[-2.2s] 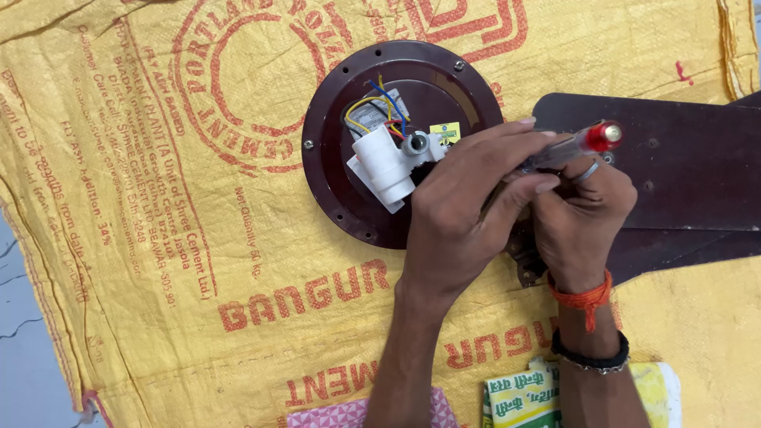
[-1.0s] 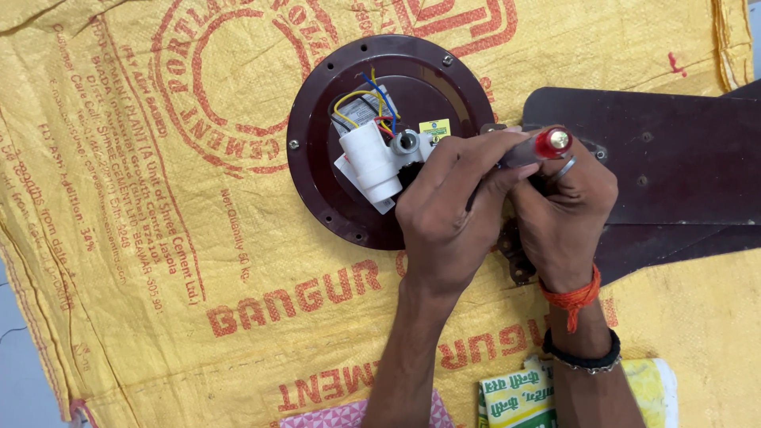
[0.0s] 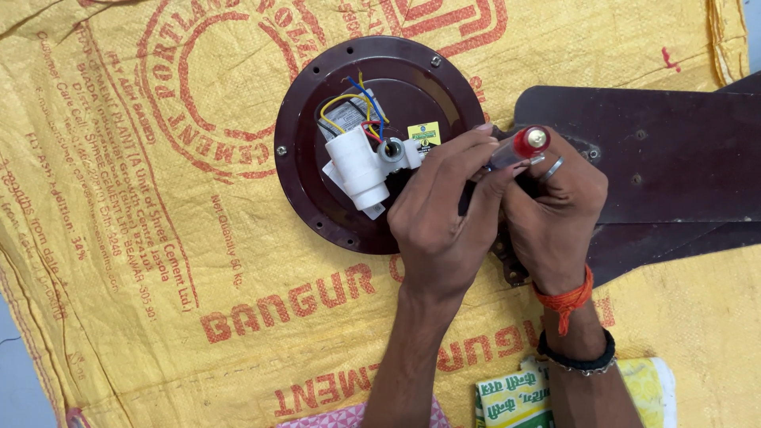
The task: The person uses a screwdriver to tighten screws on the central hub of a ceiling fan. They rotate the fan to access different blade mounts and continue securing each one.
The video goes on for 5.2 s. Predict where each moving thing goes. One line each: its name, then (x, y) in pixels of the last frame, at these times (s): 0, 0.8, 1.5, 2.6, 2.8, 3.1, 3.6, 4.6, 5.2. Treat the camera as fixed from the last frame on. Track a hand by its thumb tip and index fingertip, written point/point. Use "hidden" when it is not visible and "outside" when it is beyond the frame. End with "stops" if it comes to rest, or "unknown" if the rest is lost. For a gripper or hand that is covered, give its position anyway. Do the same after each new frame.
clear screwdriver with red cap: (507, 155) (565, 112) (542, 126) (565, 119) (552, 120) (543, 124) (532, 138) (550, 125) (527, 141)
left hand: (511, 162)/(490, 143) (492, 152)/(500, 125) (502, 152)/(501, 133) (497, 152)/(500, 129) (495, 154)/(497, 135) (507, 157)/(503, 131) (521, 155)/(499, 138) (502, 154)/(503, 130) (517, 160)/(497, 142)
right hand: (503, 163)/(508, 174) (507, 150)/(508, 144) (502, 157)/(505, 163) (507, 156)/(510, 150) (501, 156)/(504, 158) (504, 156)/(504, 159) (515, 160)/(515, 180) (495, 155)/(502, 156) (512, 159)/(511, 175)

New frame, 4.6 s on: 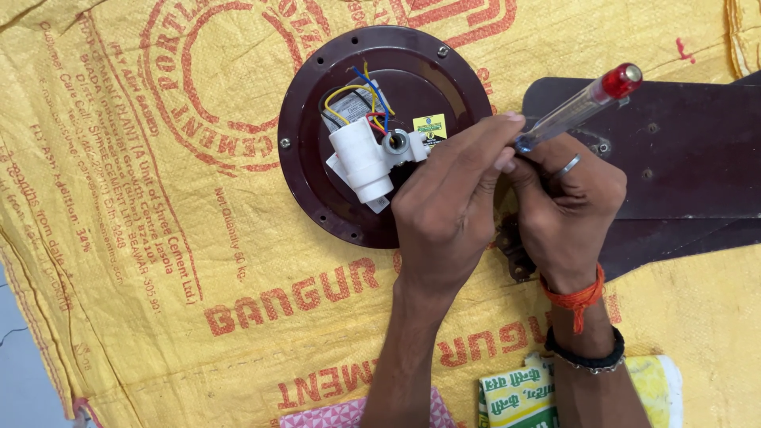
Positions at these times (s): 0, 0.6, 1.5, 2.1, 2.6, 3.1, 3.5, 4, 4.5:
clear screwdriver with red cap: (561, 119) (537, 136) (562, 118) (544, 137) (548, 136) (637, 158) (656, 197) (673, 184) (639, 155)
maroon ceiling fan motor hub: (385, 136) (385, 136) (385, 136) (385, 136) (385, 136) (385, 136) (393, 145) (398, 151) (398, 161)
left hand: (510, 149)/(512, 124) (526, 155)/(506, 136) (507, 147)/(510, 124) (530, 157)/(508, 137) (517, 150)/(517, 127) (389, 213)/(390, 186) (312, 147)/(294, 113) (287, 162)/(296, 158) (274, 148)/(278, 134)
right hand: (503, 150)/(510, 151) (521, 155)/(520, 171) (504, 147)/(511, 153) (524, 158)/(524, 176) (519, 156)/(520, 151) (560, 149)/(563, 148) (572, 189)/(677, 182) (598, 172)/(644, 173) (567, 177)/(666, 138)

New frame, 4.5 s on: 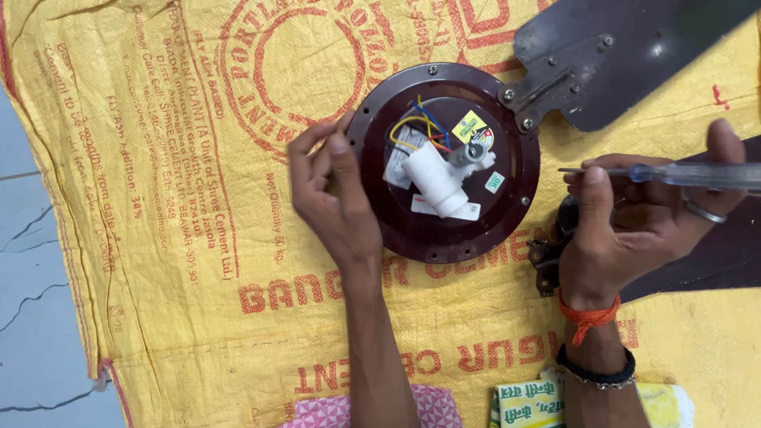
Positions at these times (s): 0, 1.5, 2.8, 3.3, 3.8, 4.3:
clear screwdriver with red cap: (672, 175) (564, 182) (589, 183) (591, 187) (600, 186) (603, 187)
maroon ceiling fan motor hub: (442, 162) (467, 171) (472, 170) (476, 166) (470, 156) (466, 155)
left hand: (337, 135)/(337, 124) (403, 126)/(384, 114) (403, 124)/(393, 119) (386, 133)/(377, 138) (360, 137)/(361, 141) (358, 135)/(359, 130)
right hand: (599, 191)/(700, 161) (553, 156)/(554, 126) (560, 129)/(566, 125) (574, 135)/(573, 138) (577, 136)/(581, 127) (581, 142)/(580, 135)

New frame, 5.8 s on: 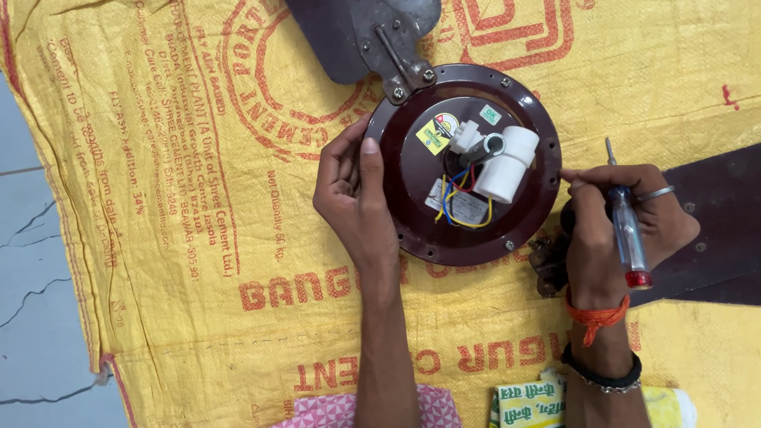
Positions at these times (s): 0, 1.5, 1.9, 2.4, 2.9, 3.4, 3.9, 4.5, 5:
clear screwdriver with red cap: (625, 224) (610, 223) (614, 227) (653, 220) (611, 214) (637, 219) (597, 226) (614, 232) (632, 211)
maroon ceiling fan motor hub: (463, 164) (448, 165) stops
dark maroon fan blade: (713, 232) (713, 232) (713, 232) (713, 232) (719, 243) (733, 247) (727, 247) (734, 239) (736, 232)
left hand: (367, 142)/(365, 120) (353, 143)/(353, 117) (348, 143)/(345, 121) (352, 161)/(346, 139) (349, 150)/(341, 124) (444, 185)/(437, 156) (447, 186)/(443, 173) stops
right hand: (589, 176)/(588, 177) (563, 175)/(570, 177) (564, 182)/(571, 186) (621, 159)/(621, 157) (564, 171)/(580, 175) (615, 157)/(615, 176) (557, 180)/(562, 182) (552, 192)/(570, 195) (595, 154)/(603, 167)

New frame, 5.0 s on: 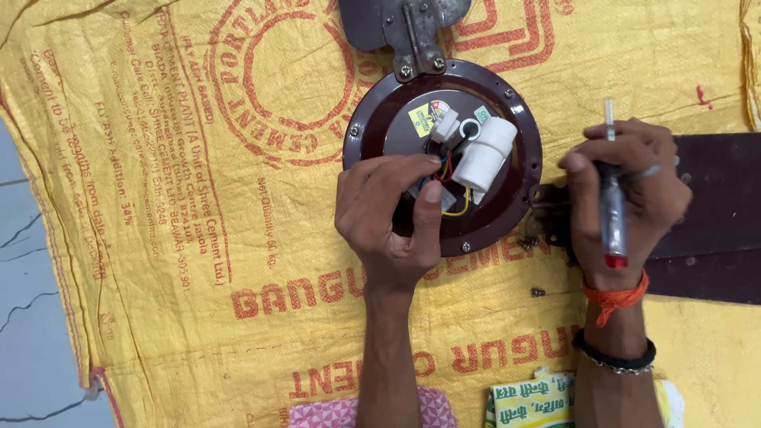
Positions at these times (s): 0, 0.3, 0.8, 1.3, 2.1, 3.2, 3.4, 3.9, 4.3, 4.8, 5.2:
clear screwdriver with red cap: (612, 196) (619, 205) (604, 205) (598, 203) (598, 200) (586, 203) (586, 203) (589, 204) (591, 200) stops
dark maroon fan blade: (708, 202) (711, 198) (718, 194) (719, 183) (722, 171) (722, 202) stops
left hand: (435, 178)/(430, 165) (433, 173)/(429, 163) (435, 165)/(431, 167) (420, 166)/(423, 169) (515, 174)/(439, 116) (513, 168)/(443, 123) (514, 167)/(443, 122) (516, 166)/(444, 121) (515, 165)/(444, 122) (516, 167)/(445, 122) (525, 250)/(478, 156)
right hand: (574, 145)/(582, 157) (559, 163)/(563, 167) (535, 220)/(555, 183) (527, 198)/(554, 176) (537, 215)/(552, 167) (528, 202)/(544, 162) (528, 202)/(544, 163) (529, 200)/(546, 163) (529, 196)/(548, 160) (527, 194)/(550, 157) (532, 192)/(554, 160)

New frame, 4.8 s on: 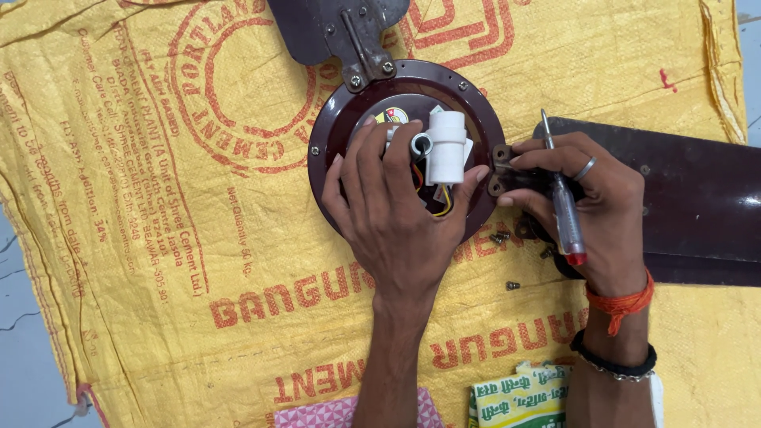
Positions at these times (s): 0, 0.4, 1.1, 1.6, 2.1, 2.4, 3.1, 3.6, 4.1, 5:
clear screwdriver with red cap: (562, 199) (564, 197) (576, 198) (570, 199) (574, 197) (569, 198) (599, 214) (569, 225) (581, 225) (551, 195)
small metal screw: (498, 238) (498, 238) hidden hidden hidden hidden (522, 178) (509, 181) (516, 180) (502, 156)
left hand: (486, 168)/(411, 127) (484, 252)/(439, 160) (505, 246)/(510, 239) (487, 260)/(493, 237) (505, 252)/(499, 250) (527, 213)/(516, 195) (513, 192)/(508, 171) (501, 190)/(497, 171) (497, 187)/(502, 171) (464, 185)/(446, 171)
right hand: (498, 195)/(518, 157) (504, 192)/(523, 160) (519, 175)/(525, 160) (515, 174)/(520, 159) (517, 174)/(522, 159) (515, 177)/(518, 161) (533, 177)/(544, 176) (511, 185)/(524, 185) (531, 181)/(539, 184) (520, 153)/(523, 155)

